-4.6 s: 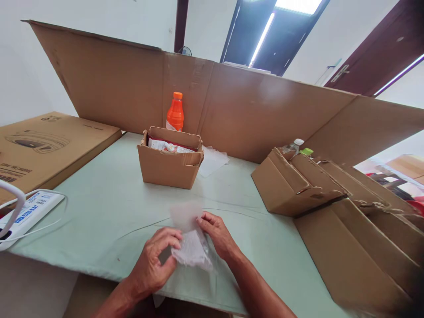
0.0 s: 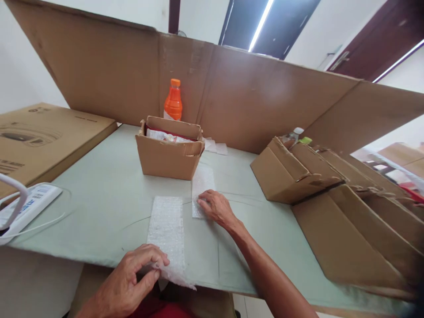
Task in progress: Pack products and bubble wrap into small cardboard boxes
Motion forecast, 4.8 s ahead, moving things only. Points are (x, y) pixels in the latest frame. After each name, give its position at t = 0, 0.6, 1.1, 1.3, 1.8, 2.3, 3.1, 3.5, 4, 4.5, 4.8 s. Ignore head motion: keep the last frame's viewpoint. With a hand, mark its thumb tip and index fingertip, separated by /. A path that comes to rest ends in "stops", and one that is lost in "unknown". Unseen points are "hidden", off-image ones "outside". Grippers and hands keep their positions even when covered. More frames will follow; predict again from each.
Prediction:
long bubble wrap sheet: (168, 240) (167, 247) (205, 211) (203, 211) (206, 210) (204, 201) (202, 211) (198, 211) (195, 215) (189, 227) (203, 224)
thin clear bubble wrap sheet: (203, 190) (203, 172) (203, 172) (203, 172) (203, 172) (203, 172) hidden hidden hidden hidden hidden
left hand: (155, 271)/(163, 273) (150, 282)/(155, 290) (193, 232)/(200, 233) (195, 233)/(202, 234) (202, 227)/(205, 231) (196, 193)/(196, 197) (192, 220)/(197, 209) (195, 217)/(198, 202) (186, 215)/(186, 204) (189, 227)/(178, 203) (184, 218)/(183, 194)
right hand: (196, 200)/(195, 197) (168, 211)/(168, 206) (210, 186)/(207, 178) (204, 190)/(201, 182) (204, 192)/(196, 188) (221, 218)/(214, 210) (223, 225)/(215, 219) (212, 222)/(203, 218) (206, 233)/(198, 222) (200, 232)/(195, 217) (202, 220)/(199, 222)

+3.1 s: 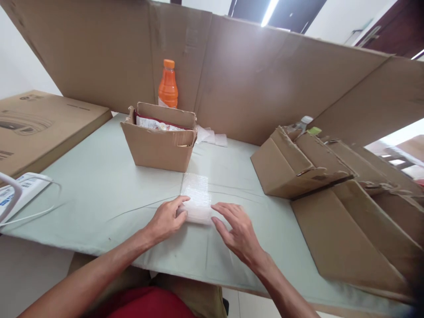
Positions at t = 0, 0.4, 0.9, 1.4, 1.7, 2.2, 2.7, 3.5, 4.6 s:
small cardboard box with snack bags: (160, 140) (160, 140) (160, 140) (160, 140) (160, 140) (164, 135) (162, 133) (165, 137) (206, 206)
long bubble wrap sheet: (196, 203) (192, 203) (189, 207) (181, 218) (194, 217) (205, 110) hidden hidden (203, 203)
left hand: (184, 212)/(191, 201) (187, 209)/(192, 195) (178, 206)/(180, 195) (178, 219)/(171, 194) (174, 210)/(175, 185) (135, 149)/(144, 137) (136, 141)/(141, 118) (129, 150)/(115, 130) (170, 211)/(172, 194)
right hand: (215, 219)/(207, 212) (205, 215)/(197, 211) (197, 226)/(190, 215) (188, 225)/(186, 209) (191, 212)/(189, 214) (200, 111)/(202, 113) (158, 140)/(156, 138) (205, 146)/(206, 142) (239, 271)/(264, 217)

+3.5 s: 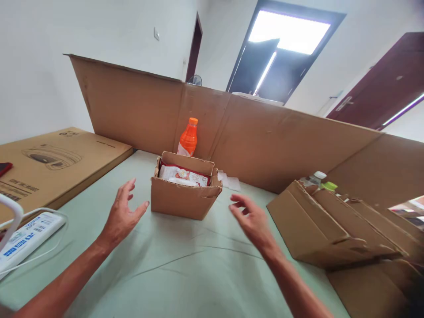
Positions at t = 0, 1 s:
small cardboard box with snack bags: (185, 187) (229, 278)
left hand: (149, 199)/(139, 178) (185, 282)/(187, 254)
right hand: (226, 202)/(225, 195) outside/(304, 307)

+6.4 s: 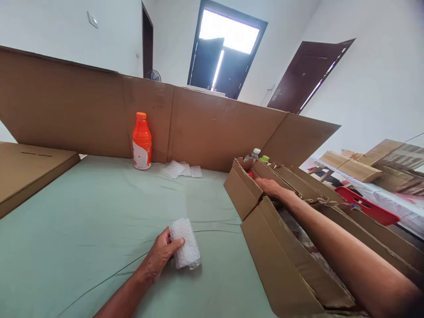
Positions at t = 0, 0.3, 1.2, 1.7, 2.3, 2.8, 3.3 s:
long bubble wrap sheet: (185, 244) (181, 237) (156, 169) stops
small folded bubble wrap piece: hidden (265, 155) (170, 169) stops
rolled bubble wrap piece: hidden hidden hidden (346, 229) (173, 170) (169, 183) (169, 183)
left hand: (185, 238)/(185, 230) (180, 232)/(178, 227) (145, 208)/(143, 205) (208, 232)/(198, 220) (177, 180)/(172, 165) (169, 196)/(170, 188) (170, 196)/(169, 187)
right hand: (255, 192)/(251, 190) (271, 167)/(265, 169) (327, 209)/(323, 210) (351, 234)/(356, 237) unknown

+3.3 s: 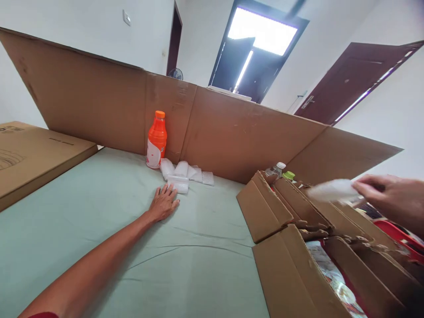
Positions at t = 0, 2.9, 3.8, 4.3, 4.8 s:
folded bubble wrap pad: (333, 191) (179, 158) stops
small bubble wrap wad: hidden outside (188, 232) (192, 231) (185, 219)
left hand: (177, 200)/(177, 191) (204, 248)/(221, 233) (182, 247)/(190, 225) (180, 240)/(192, 224) (168, 223)/(182, 211)
right hand: (337, 171)/(348, 190) outside unknown

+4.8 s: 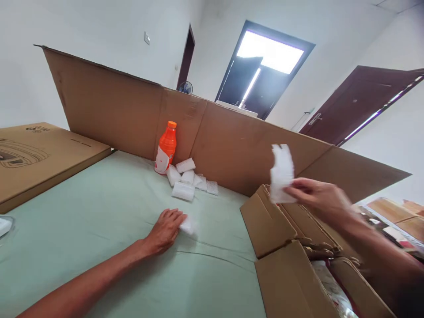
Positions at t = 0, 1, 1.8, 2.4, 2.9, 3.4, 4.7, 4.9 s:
small cardboard box with snack bags: (311, 287) (311, 287) (311, 287) (311, 287) (311, 287) outside (159, 219) (140, 213)
small bubble wrap wad: (189, 226) (166, 204) (173, 176) hidden hidden hidden hidden hidden
flat bubble wrap strip: (282, 174) (179, 181) stops
left hand: (173, 228)/(186, 218) (153, 214)/(160, 195) (153, 212)/(157, 197) (156, 206)/(160, 196) outside/(197, 294) outside (129, 243)/(129, 225) (123, 230)/(120, 217)
right hand: (268, 183)/(270, 189) (166, 209)/(166, 188) (169, 178)/(173, 171) (158, 234)/(151, 224) (155, 268)/(156, 258) outside/(328, 300) (198, 246)/(186, 235) (187, 237)/(178, 227)

